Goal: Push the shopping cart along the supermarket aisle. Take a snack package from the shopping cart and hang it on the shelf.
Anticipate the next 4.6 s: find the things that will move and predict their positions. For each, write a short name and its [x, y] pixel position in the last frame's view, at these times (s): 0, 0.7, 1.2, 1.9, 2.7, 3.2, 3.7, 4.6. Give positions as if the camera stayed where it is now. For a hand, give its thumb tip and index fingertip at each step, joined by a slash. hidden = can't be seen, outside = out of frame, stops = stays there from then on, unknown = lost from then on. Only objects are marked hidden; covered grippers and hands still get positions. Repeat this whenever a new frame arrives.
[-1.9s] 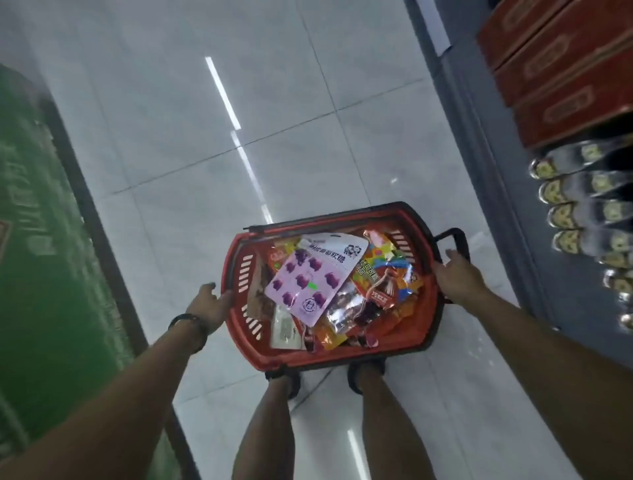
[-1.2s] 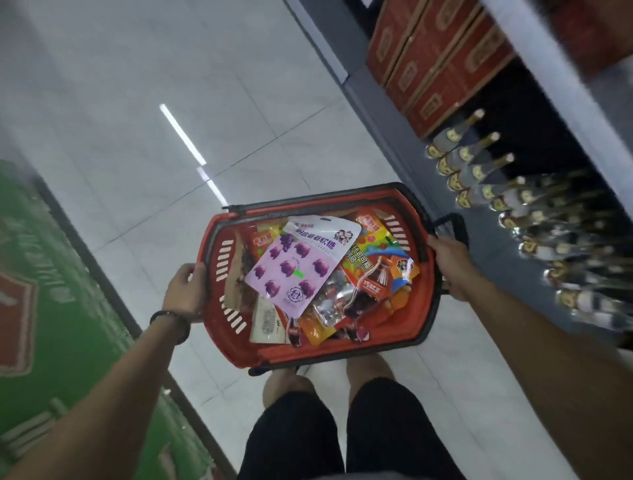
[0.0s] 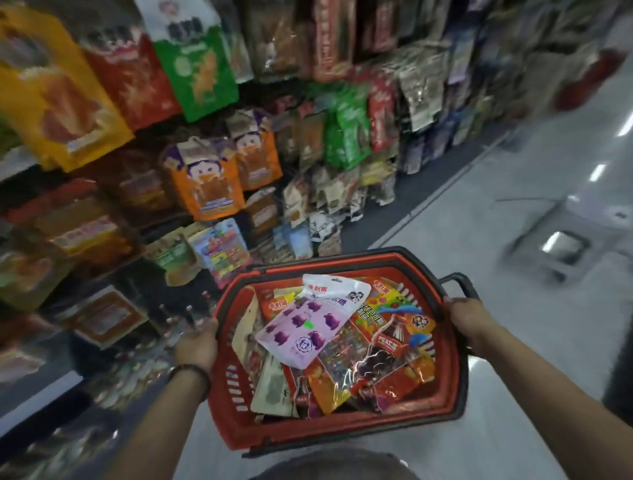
red shopping basket: [336, 348] [476, 214] [550, 161] [568, 98] [563, 70] [541, 78] [528, 107] [509, 153]
purple grape gummy pouch: [312, 319] [465, 222] [518, 179] [541, 120] [534, 95] [516, 104] [507, 131] [493, 173]
orange chocolate candy pack: [366, 346] [490, 252] [546, 198] [567, 128] [560, 93] [542, 99] [526, 123] [512, 163]
left hand: [217, 317]/[220, 339] [407, 185]/[407, 197] [465, 152]/[465, 162] [494, 105]/[492, 116] [499, 86]/[496, 97] [480, 107]/[483, 113] [490, 138]/[489, 143] [482, 177]/[473, 180]
right hand: [444, 300]/[437, 314] [575, 255]/[564, 267] [622, 197]/[613, 207] [626, 116]/[616, 126] [591, 80]/[586, 90] [562, 79]/[561, 88] [531, 112]/[532, 114] [513, 157]/[515, 160]

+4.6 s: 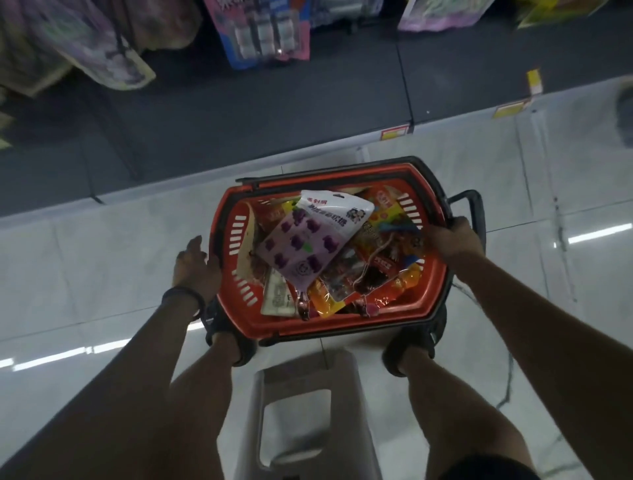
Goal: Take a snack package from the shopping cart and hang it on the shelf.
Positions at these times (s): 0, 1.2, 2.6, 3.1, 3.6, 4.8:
red shopping basket: [331, 253] [333, 324] stops
purple grape gummy pouch: [313, 238] [315, 265] [478, 277] hidden hidden hidden
left hand: [215, 253]/[202, 237] [285, 297]/[288, 273] unknown
right hand: [420, 229]/[438, 232] [338, 289]/[342, 291] unknown

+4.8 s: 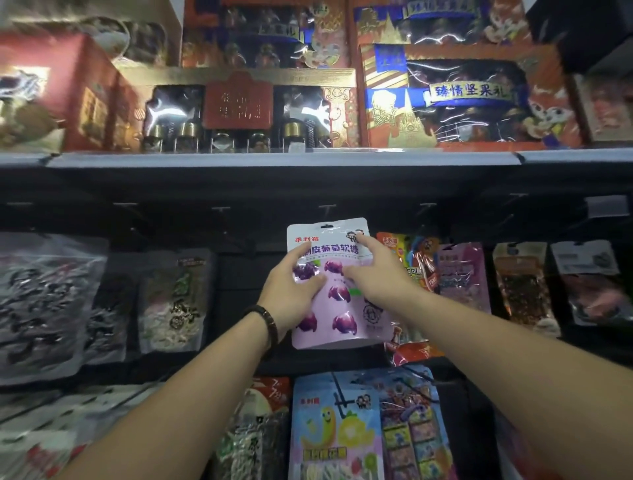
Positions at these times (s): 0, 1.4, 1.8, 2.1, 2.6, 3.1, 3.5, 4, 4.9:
purple grape gummy pouch: [336, 283] [328, 289] [323, 289] stops
left hand: [321, 271]/[310, 238] [318, 335]/[304, 301] outside outside unknown
right hand: [347, 269]/[357, 233] [358, 333]/[359, 298] outside outside unknown

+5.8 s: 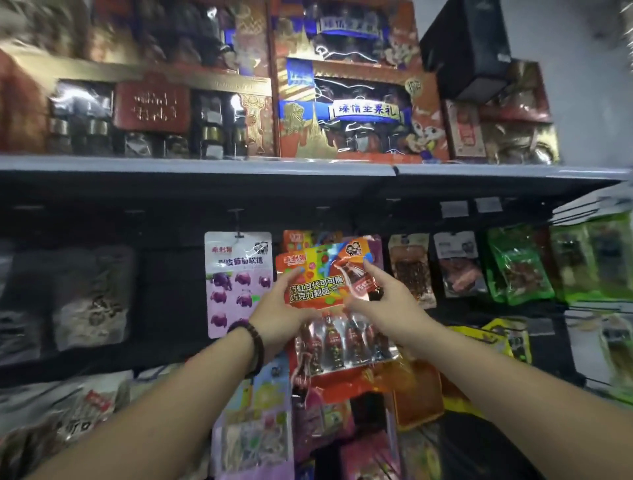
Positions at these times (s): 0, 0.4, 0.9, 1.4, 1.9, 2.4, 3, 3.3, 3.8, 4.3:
orange chocolate candy pack: [338, 317] [329, 272] [334, 277] [320, 284] [317, 279] stops
left hand: [321, 314]/[309, 270] [309, 262]/[303, 229] [318, 267]/[305, 238] [313, 283]/[300, 245] [323, 389]/[324, 388] outside outside outside outside outside
right hand: [346, 303]/[363, 258] [336, 257]/[350, 224] [342, 251]/[354, 230] [333, 273]/[336, 249] [331, 374]/[333, 362] outside outside outside outside outside

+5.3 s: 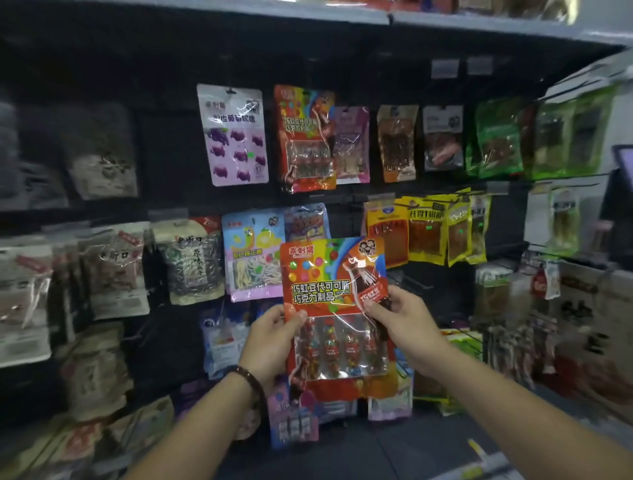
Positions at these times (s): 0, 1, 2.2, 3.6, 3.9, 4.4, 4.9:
orange chocolate candy pack: [338, 319] [311, 139] [316, 136] hidden hidden hidden hidden
left hand: [305, 314]/[306, 326] [287, 125]/[270, 90] [295, 113]/[282, 90] outside outside outside outside
right hand: [365, 301]/[361, 294] [336, 124]/[343, 91] [334, 109]/[340, 95] outside outside outside outside

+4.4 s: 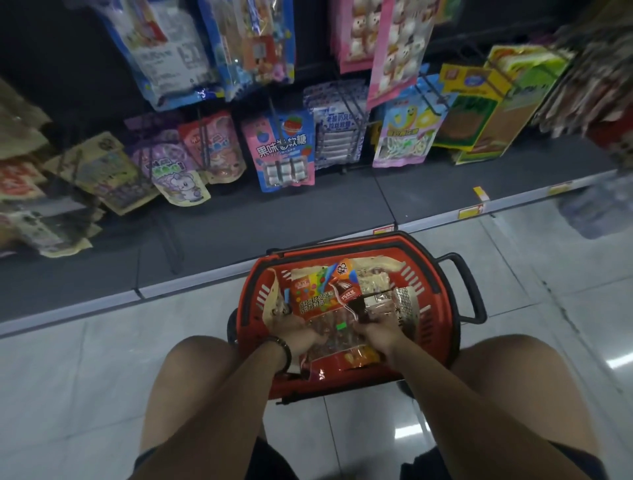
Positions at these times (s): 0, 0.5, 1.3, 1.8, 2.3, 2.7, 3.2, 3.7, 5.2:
orange chocolate candy pack: [331, 317] [345, 284] outside hidden hidden hidden hidden hidden hidden
left hand: [327, 338]/[318, 337] [329, 305]/[327, 287] outside unknown
right hand: [353, 329]/[352, 329] [364, 301]/[366, 292] unknown

